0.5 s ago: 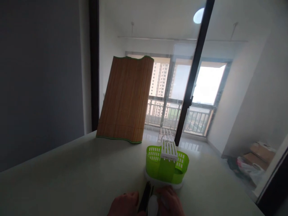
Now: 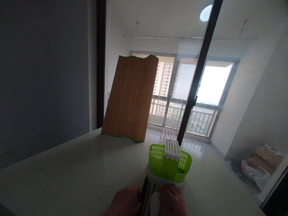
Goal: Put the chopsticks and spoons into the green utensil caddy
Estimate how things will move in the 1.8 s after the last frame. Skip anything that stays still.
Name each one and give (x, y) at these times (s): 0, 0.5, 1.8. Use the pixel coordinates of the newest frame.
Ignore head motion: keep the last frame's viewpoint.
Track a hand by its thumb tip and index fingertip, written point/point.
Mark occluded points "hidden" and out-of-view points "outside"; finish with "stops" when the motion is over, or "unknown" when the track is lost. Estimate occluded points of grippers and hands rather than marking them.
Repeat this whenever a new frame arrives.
pair of black chopsticks: (144, 192) (146, 184) (135, 166)
left hand: (138, 204)/(139, 199) (135, 197)/(140, 192) (136, 164)/(137, 164)
right hand: (161, 199)/(158, 192) (162, 197)/(160, 192) (179, 184)/(178, 180)

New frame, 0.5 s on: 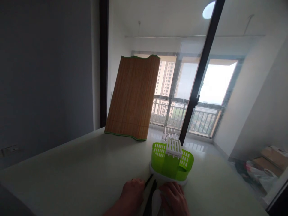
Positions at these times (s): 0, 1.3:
pair of black chopsticks: (148, 182) (136, 164)
left hand: (137, 194)/(142, 189) (138, 162)/(139, 162)
right hand: (163, 194)/(161, 190) (180, 182)/(179, 178)

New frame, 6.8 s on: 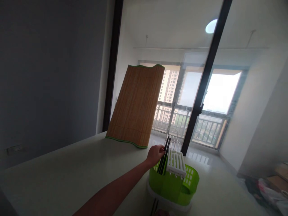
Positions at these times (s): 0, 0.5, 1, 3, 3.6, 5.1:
pair of black chopsticks: (154, 207) (154, 207) (149, 213) (121, 204) (153, 199) (162, 155)
left hand: (165, 153)/(167, 150) (158, 162)/(159, 153) outside (129, 198)/(133, 202) (154, 200)/(155, 201) (164, 151)/(162, 152)

